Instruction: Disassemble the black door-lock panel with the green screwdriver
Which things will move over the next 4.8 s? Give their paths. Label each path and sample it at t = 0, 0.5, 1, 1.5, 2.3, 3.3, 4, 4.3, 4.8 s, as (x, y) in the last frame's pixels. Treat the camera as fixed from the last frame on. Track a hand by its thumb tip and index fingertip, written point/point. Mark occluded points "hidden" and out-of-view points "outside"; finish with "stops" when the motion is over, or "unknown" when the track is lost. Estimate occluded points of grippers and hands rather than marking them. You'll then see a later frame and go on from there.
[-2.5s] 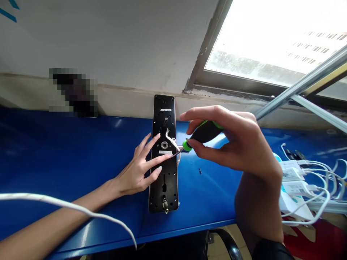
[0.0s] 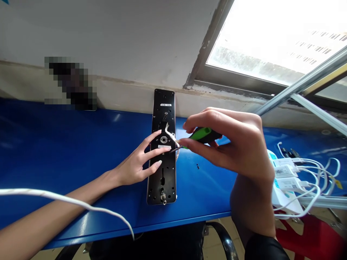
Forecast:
green and black screwdriver: (197, 137) (198, 139) (199, 137) (198, 138) (204, 135) (244, 143) (251, 143) (248, 142) (238, 138)
left hand: (158, 161)/(169, 149) (158, 161)/(169, 149) (158, 161)/(169, 149) (158, 161)/(170, 148) (158, 161)/(169, 149) (196, 158)/(194, 164) (197, 161)/(200, 164) (197, 162)/(199, 167) (181, 153)/(191, 149)
right hand: (194, 141)/(183, 134) (194, 143)/(184, 131) (195, 142)/(186, 136) (192, 142)/(184, 134) (201, 140)/(192, 131) (240, 141)/(230, 131) (245, 141)/(238, 132) (242, 141)/(233, 130) (231, 144)/(222, 127)

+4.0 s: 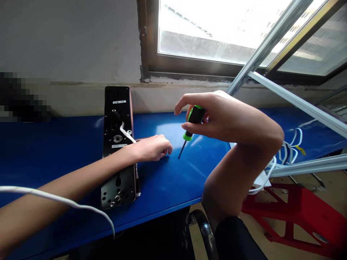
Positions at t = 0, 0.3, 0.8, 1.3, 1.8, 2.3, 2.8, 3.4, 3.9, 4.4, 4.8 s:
green and black screwdriver: (190, 128) (188, 127) (153, 124) (72, 93) (76, 101) (48, 108) (45, 112) (50, 109) (56, 111) (51, 111) (53, 110)
left hand: (163, 154)/(168, 157) (163, 156)/(166, 160) (131, 150)/(139, 144) (112, 152)/(109, 135) (113, 152)/(113, 139) (114, 152)/(114, 137) stops
right hand: (185, 126)/(176, 118) (183, 127)/(173, 118) (150, 132)/(135, 116) (75, 97)/(48, 65) (67, 100)/(70, 88) (60, 116)/(1, 87) (57, 126)/(4, 93) (73, 123)/outside (74, 120)/(8, 89) (72, 122)/(4, 93) (72, 122)/(11, 94)

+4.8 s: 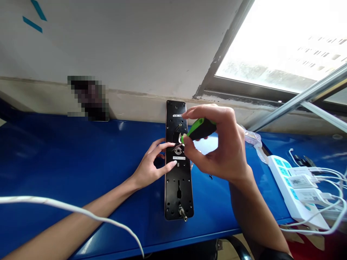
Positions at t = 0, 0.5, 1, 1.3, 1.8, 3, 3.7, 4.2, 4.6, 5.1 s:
green and black screwdriver: (195, 132) (199, 130) (201, 132) (201, 131) (203, 132) (201, 131) (204, 126) (245, 121) (272, 133) (271, 150)
small black screw: hidden hidden hidden hidden hidden hidden (177, 149) (193, 154) (220, 159) hidden
left hand: (175, 162)/(175, 146) (174, 161)/(175, 145) (174, 162)/(175, 146) (174, 162)/(175, 145) (174, 162)/(176, 145) (174, 161)/(172, 141) (176, 162)/(173, 147) (178, 159)/(178, 144) (209, 164)/(208, 163) (211, 170)/(212, 175)
right hand: (189, 139)/(188, 120) (193, 138)/(190, 120) (191, 138)/(193, 118) (193, 140)/(193, 114) (190, 141)/(194, 118) (193, 140)/(195, 117) (197, 137)/(202, 114) (231, 127)/(257, 104) (261, 142)/(273, 112) (271, 154)/(258, 135)

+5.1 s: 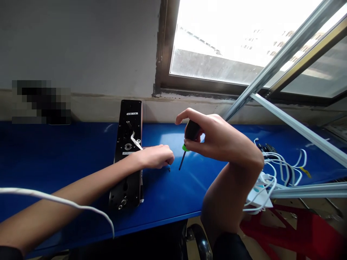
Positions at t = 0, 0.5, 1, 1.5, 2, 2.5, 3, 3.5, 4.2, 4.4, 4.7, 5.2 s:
green and black screwdriver: (189, 139) (195, 137) (184, 135) (139, 107) (132, 107) (133, 110) (133, 114) (131, 116) (130, 117) (132, 116) (132, 113) (135, 113)
left hand: (165, 164)/(165, 168) (166, 165)/(167, 170) (158, 161)/(162, 164) (124, 143)/(131, 139) (130, 146)/(136, 142) (131, 146)/(136, 143) (132, 147)/(139, 142) (129, 147)/(137, 142) (126, 146)/(134, 142) (126, 146)/(135, 139) (127, 146)/(135, 142) (128, 145)/(134, 143)
right hand: (190, 143)/(177, 126) (195, 142)/(184, 125) (185, 142)/(173, 125) (138, 114)/(133, 91) (134, 113)/(123, 93) (133, 114)/(124, 98) (121, 108)/(134, 109) (124, 115)/(128, 110) (124, 117)/(124, 113) (132, 119)/(122, 104) (134, 119)/(120, 96) (135, 117)/(126, 100)

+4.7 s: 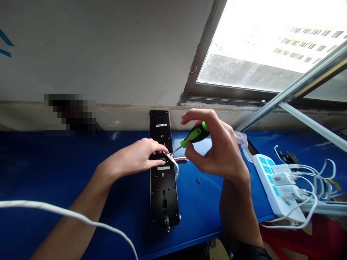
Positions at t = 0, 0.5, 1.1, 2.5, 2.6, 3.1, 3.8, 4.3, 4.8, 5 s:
green and black screwdriver: (192, 137) (193, 136) (193, 136) (193, 137) (195, 137) (209, 137) (238, 164) (251, 165) (233, 162) (224, 154)
left hand: (165, 162)/(169, 156) (167, 161)/(169, 157) (167, 162)/(169, 157) (170, 158)/(171, 154) (169, 159)/(171, 154) (176, 158)/(176, 155) (196, 180)/(196, 187) (200, 185)/(201, 186) (194, 174)/(196, 172) (185, 160)/(184, 156)
right hand: (188, 141)/(183, 121) (189, 138)/(185, 123) (189, 138)/(183, 124) (196, 139)/(186, 128) (197, 139)/(188, 128) (205, 142)/(200, 127) (236, 165)/(233, 156) (247, 164)/(247, 158) (230, 163)/(224, 152) (221, 156)/(215, 144)

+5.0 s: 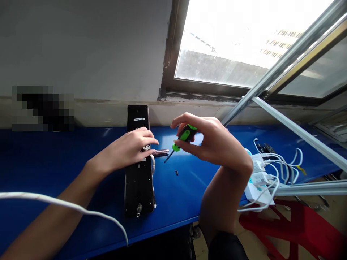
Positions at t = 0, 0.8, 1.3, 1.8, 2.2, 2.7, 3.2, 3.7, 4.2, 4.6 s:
green and black screwdriver: (182, 140) (147, 103) (138, 103) (140, 105) (146, 105) (147, 106) (147, 107) (149, 108) stops
left hand: (157, 150)/(159, 147) (140, 137)/(144, 129) (144, 139)/(148, 128) (144, 138)/(148, 130) stops
right hand: (180, 142)/(173, 131) (147, 108)/(146, 82) (144, 113)/(132, 78) (140, 112)/(133, 86) (142, 112)/(140, 90) (146, 112)/(139, 89) (144, 112)/(140, 89) (147, 111)/(143, 94) (147, 114)/(142, 91) (148, 113)/(145, 90)

